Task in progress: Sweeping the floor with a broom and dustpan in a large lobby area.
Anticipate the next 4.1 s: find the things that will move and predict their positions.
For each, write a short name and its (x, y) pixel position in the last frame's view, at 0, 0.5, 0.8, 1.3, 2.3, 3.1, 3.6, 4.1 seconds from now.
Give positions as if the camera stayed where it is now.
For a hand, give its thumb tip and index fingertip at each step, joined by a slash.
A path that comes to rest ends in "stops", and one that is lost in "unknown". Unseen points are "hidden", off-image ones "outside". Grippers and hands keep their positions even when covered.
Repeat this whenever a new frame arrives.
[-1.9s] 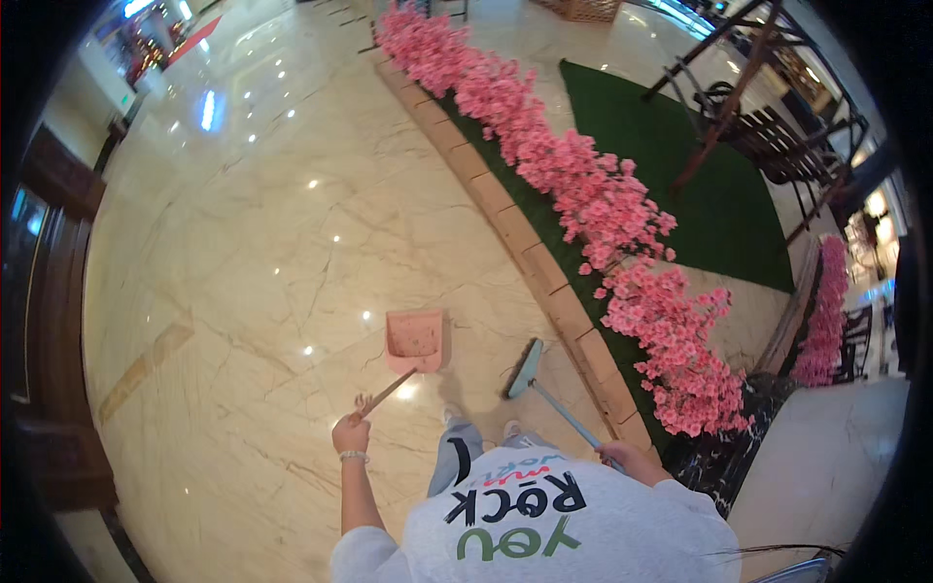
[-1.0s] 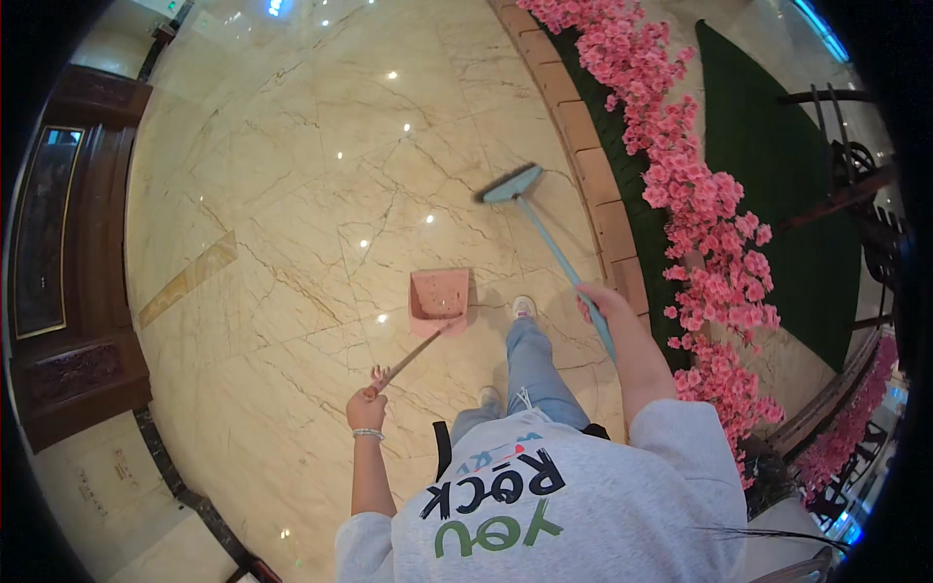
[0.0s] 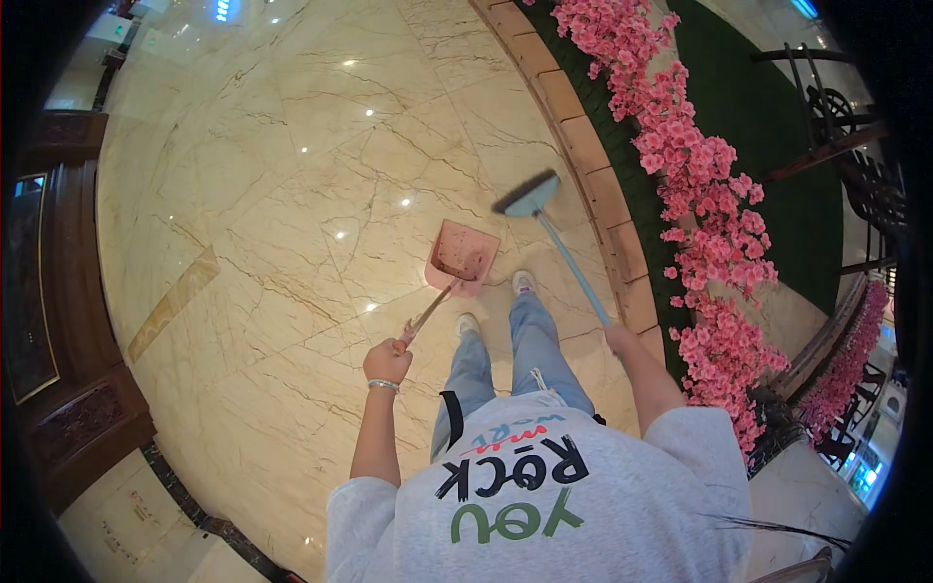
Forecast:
pink long-handled dustpan: (461, 259) (451, 270) (446, 270) (439, 273) (430, 282) (421, 253) (412, 184) (324, 70)
light blue broom: (554, 238) (591, 264) (583, 253) (587, 254) (510, 283) (596, 281) (510, 148) (449, 60)
left hand: (405, 351)/(399, 353) (412, 327)/(407, 335) (414, 327)/(409, 336) (416, 329)/(412, 337) (411, 317)/(406, 326) (349, 316)/(348, 315) (326, 261)/(323, 262) (264, 161)/(264, 163)
right hand: (604, 325)/(609, 340) (667, 296)/(677, 293) (636, 275)/(642, 274) (646, 303)/(652, 305) (587, 331)/(593, 332) (643, 327)/(646, 336) (592, 188)/(597, 198) (522, 85)/(531, 92)

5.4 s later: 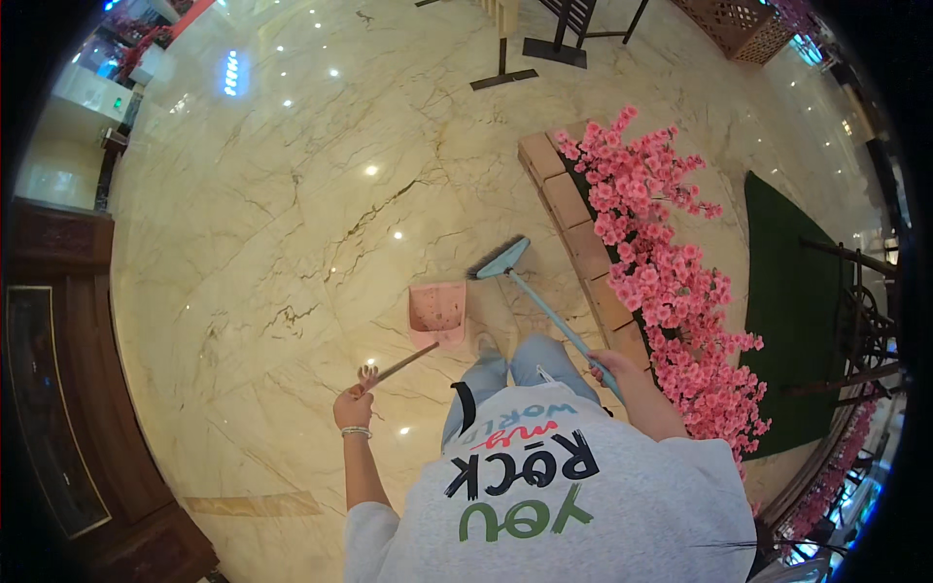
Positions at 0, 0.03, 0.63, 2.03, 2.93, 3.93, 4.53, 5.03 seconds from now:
pink long-handled dustpan: (437, 316) (434, 306) (414, 215) (440, 286) (529, 382) (562, 445) (562, 435) (552, 433)
light blue broom: (534, 296) (531, 290) (497, 169) (547, 344) (580, 409) (600, 513) (583, 493) (545, 472)
left hand: (366, 399)/(364, 400) (363, 390)/(361, 391) (347, 316)/(341, 317) (343, 325)/(338, 323) (413, 393)/(407, 390) (501, 434)/(497, 425) (511, 420)/(502, 412) (505, 444)/(493, 436)
right hand: (587, 353)/(592, 364) (583, 349)/(589, 360) (541, 223)/(544, 230) (557, 430)/(555, 454) (572, 489)/(571, 497) (561, 564)/(561, 569) (547, 534)/(548, 536) (518, 538)/(522, 536)

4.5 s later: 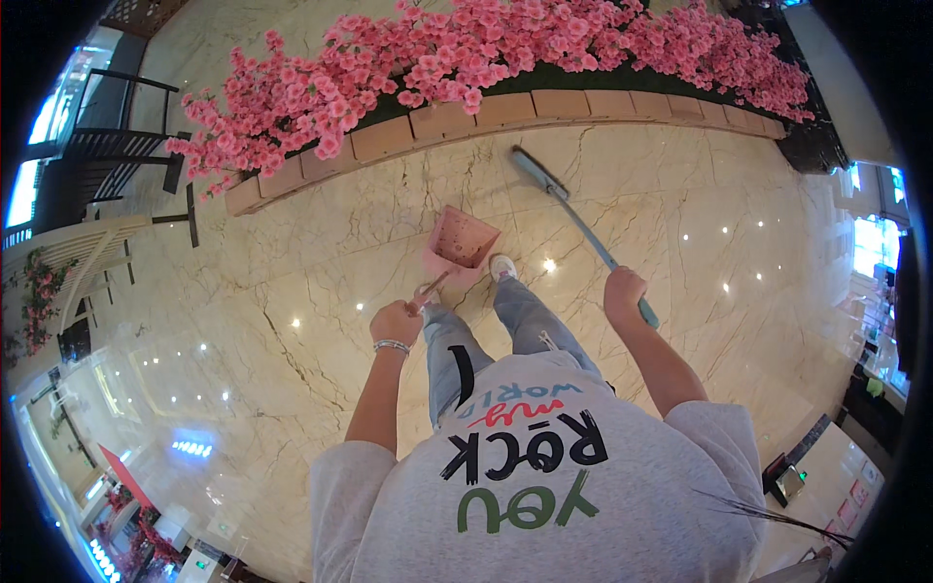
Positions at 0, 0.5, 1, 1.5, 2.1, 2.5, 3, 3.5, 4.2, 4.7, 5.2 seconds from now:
pink long-handled dustpan: (461, 246) (451, 260) (472, 247) (479, 237) (474, 243) (455, 260) (435, 263) (396, 339) (270, 427) (244, 451) (216, 452)
light blue broom: (576, 219) (512, 272) (626, 218) (654, 194) (607, 202) (519, 282) (524, 254) (500, 235) (352, 307) (229, 347) (174, 356)
left hand: (415, 310)/(407, 317) (443, 322)/(435, 331) (428, 331)/(421, 335) (423, 344)/(416, 347) (431, 337)/(424, 341) (442, 331)/(436, 337) (418, 335)/(414, 342) (396, 388)/(402, 393) (327, 474)/(331, 475) (279, 494)/(282, 493) (242, 493)/(246, 493)
right hand: (616, 279)/(621, 278) (592, 328)/(594, 320) (718, 280)/(721, 275) (659, 222)/(662, 222) (624, 266)/(626, 269) (584, 356)/(589, 347) (635, 297)/(652, 298) (593, 234)/(605, 225) (371, 252)/(372, 232) (209, 295)/(210, 284) (158, 330)/(158, 319)

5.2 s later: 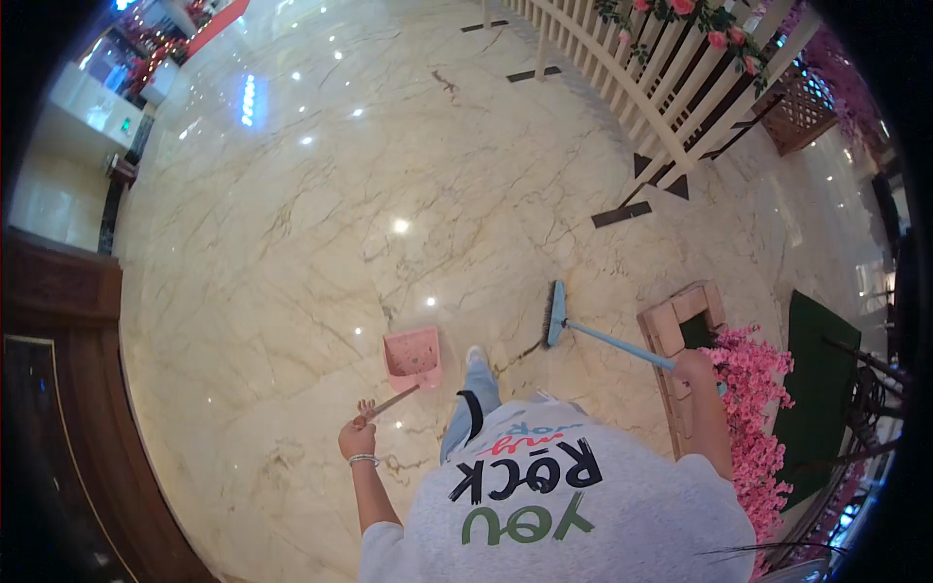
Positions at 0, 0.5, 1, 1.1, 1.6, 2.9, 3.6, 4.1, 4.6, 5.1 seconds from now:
pink long-handled dustpan: (413, 360) (425, 192) (460, 104) (460, 101) (460, 82) (488, 61) (485, 56) (482, 56) (487, 57) (501, 65)
light blue broom: (596, 334) (592, 273) (579, 187) (574, 168) (566, 109) (559, 86) (554, 57) (539, 98) (552, 99) (587, 89)
left hand: (370, 428)/(366, 428) (354, 252)/(351, 253) (373, 147)/(372, 147) (378, 135)/(378, 135) (396, 97)/(393, 99) (447, 71)/(443, 74) (451, 68)/(446, 72) (454, 66)/(449, 71) (453, 66)/(449, 71) (443, 68)/(440, 66)
right hand: (675, 375)/(680, 371) (659, 312)/(666, 310) (653, 205)/(658, 205) (646, 188)/(651, 190) (623, 130)/(628, 135) (584, 124)/(586, 126) (556, 82)/(557, 84) (555, 146)/(558, 149) (579, 148)/(583, 150) (582, 115)/(585, 125)

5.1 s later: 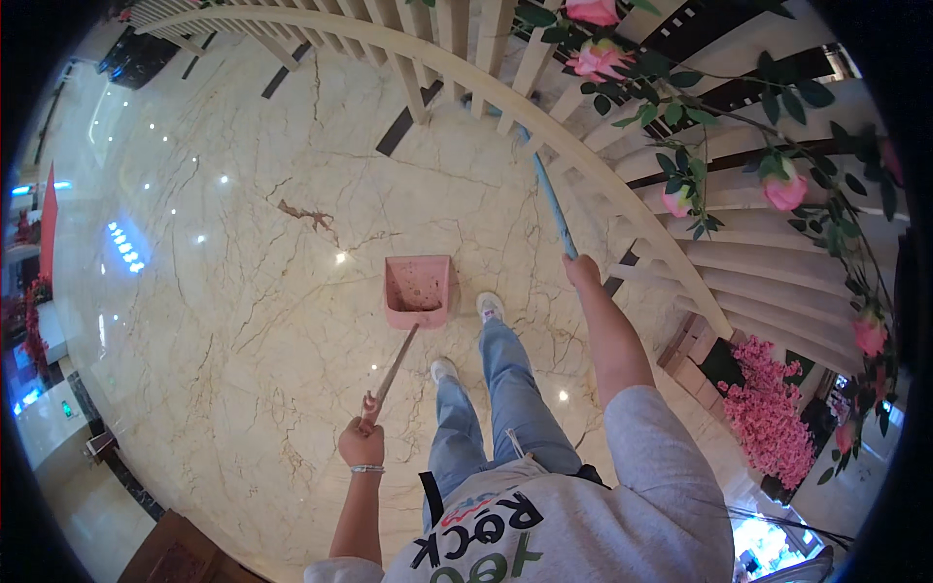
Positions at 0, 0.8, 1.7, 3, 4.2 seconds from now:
pink long-handled dustpan: (417, 293) (415, 310) (430, 285) (412, 338) (395, 352)
light blue broom: (545, 179) (575, 309) (592, 226) (577, 324) (433, 383)
left hand: (374, 430)/(369, 435) (376, 417)/(372, 420) (364, 432)/(359, 438) (371, 421)/(366, 420) (355, 409)/(350, 410)
right hand: (563, 256)/(573, 272) (602, 431)/(609, 447) (578, 273)/(575, 296) (623, 423)/(624, 442) (504, 457)/(509, 461)

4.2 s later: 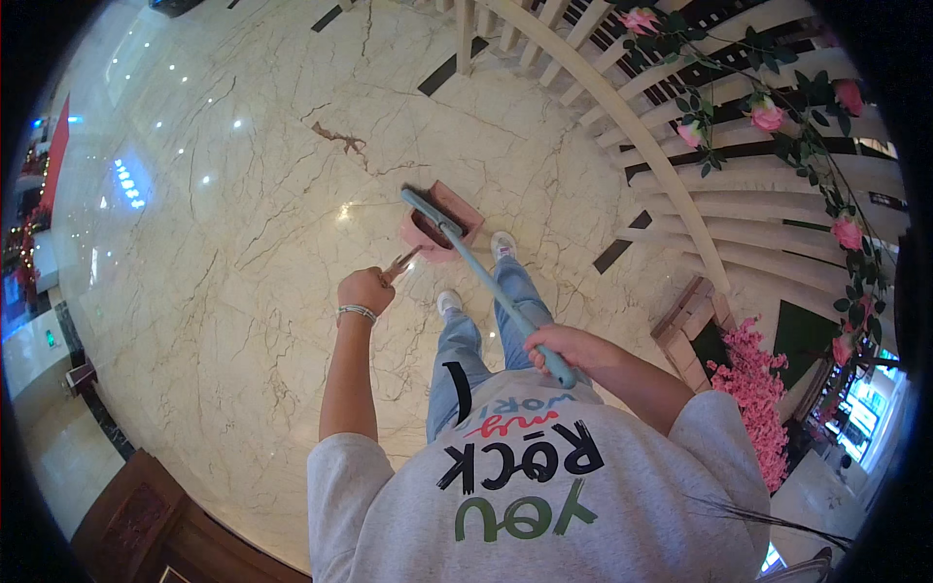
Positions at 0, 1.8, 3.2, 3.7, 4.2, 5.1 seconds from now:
pink long-handled dustpan: (436, 230) (443, 220) (236, 98) (265, 58) (266, 42) (276, 47)
light blue broom: (471, 259) (539, 180) outside outside (376, 12) (394, 3)
left hand: (385, 283)/(378, 286) (395, 287)/(389, 292) (187, 176)/(186, 179) (195, 139)/(190, 144) (203, 110)/(198, 114) (197, 117)/(194, 120)
right hand: (530, 343)/(535, 349) (593, 255)/(600, 259) (363, 15)/(366, 16) (355, 15)/(359, 18) (407, 64)/(416, 66) (390, 44)/(395, 50)

